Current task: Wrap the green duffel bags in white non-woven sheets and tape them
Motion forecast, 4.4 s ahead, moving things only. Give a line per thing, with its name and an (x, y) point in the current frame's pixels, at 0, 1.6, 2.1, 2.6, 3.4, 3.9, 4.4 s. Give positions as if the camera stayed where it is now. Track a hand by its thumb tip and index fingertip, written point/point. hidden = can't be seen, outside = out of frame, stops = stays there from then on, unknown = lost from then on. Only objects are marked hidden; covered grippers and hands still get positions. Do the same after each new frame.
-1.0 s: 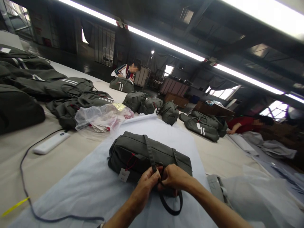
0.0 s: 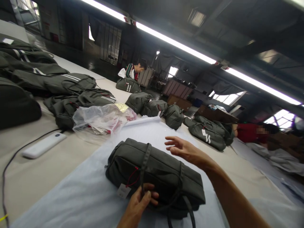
green duffel bag with hang tag: (154, 176) (162, 166) (160, 169) (164, 169) (160, 172) (161, 172) (161, 168)
right hand: (170, 150)/(166, 139) (173, 130)/(175, 128) (190, 191)/(193, 192) (181, 189)/(176, 186) (178, 169)/(187, 191) (190, 165)/(190, 167) (178, 149)/(178, 150)

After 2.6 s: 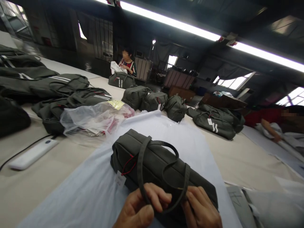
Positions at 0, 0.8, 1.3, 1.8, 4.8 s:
green duffel bag with hang tag: (161, 176) (158, 175) (159, 175) (153, 172) (162, 183)
left hand: (153, 210)/(161, 214) (146, 191)/(145, 193) (147, 188)/(146, 191) (141, 179)/(142, 181) (117, 153)/(118, 149)
right hand: (184, 197)/(179, 193) (180, 171)/(193, 197) (194, 166)/(195, 167) (180, 147)/(180, 147) (220, 192)/(206, 185)

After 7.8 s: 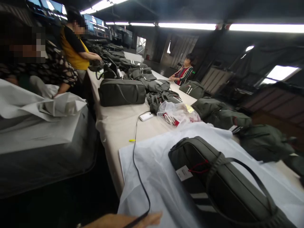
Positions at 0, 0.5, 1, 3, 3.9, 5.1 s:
green duffel bag with hang tag: (223, 187) (223, 187) (223, 187) (206, 181) (200, 178) (194, 197)
left hand: outside/(153, 205) (129, 172)/(131, 161) (129, 175)/(140, 174) (225, 207)/(250, 204) (228, 207)/(248, 198) (189, 131)/(187, 128)

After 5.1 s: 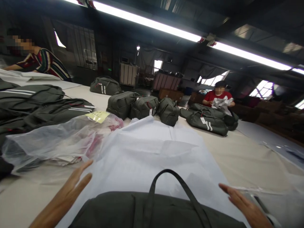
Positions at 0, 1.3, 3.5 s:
left hand: (97, 170)/(98, 160) outside outside

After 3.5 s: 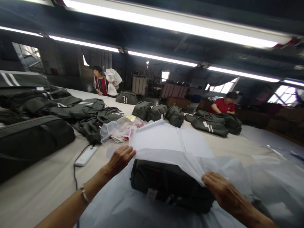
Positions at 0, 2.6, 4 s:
white non-woven sheet: (169, 158) (158, 164) (166, 224)
left hand: (133, 154)/(133, 157) (170, 188)/(176, 172) (177, 180)/(186, 169)
right hand: (207, 182)/(204, 187) (181, 176)/(178, 162) outside

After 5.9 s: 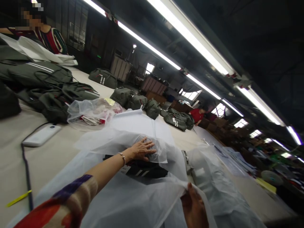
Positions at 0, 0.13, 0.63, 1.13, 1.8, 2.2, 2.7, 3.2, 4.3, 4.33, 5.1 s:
white non-woven sheet: (140, 187) (143, 183) (137, 164) (136, 162) (136, 158) (135, 151) (139, 145) (142, 145) (150, 150) stops
left hand: (147, 161)/(155, 152) (147, 162)/(156, 153) (148, 153)/(155, 152) (139, 145)/(143, 142) (114, 165)/(122, 160) (108, 126)/(104, 131) (110, 123)/(107, 122) (160, 140)/(157, 137) (159, 140)/(156, 138) stops
right hand: (187, 188)/(187, 186) (183, 163)/(182, 164) (168, 136)/(168, 137) (164, 138)/(164, 138) (163, 140)/(163, 138) (166, 140)/(165, 137) (164, 139)/(162, 137) (166, 136)/(165, 135) (188, 154)/(185, 159) (187, 154)/(184, 159) (170, 162)/(167, 166)

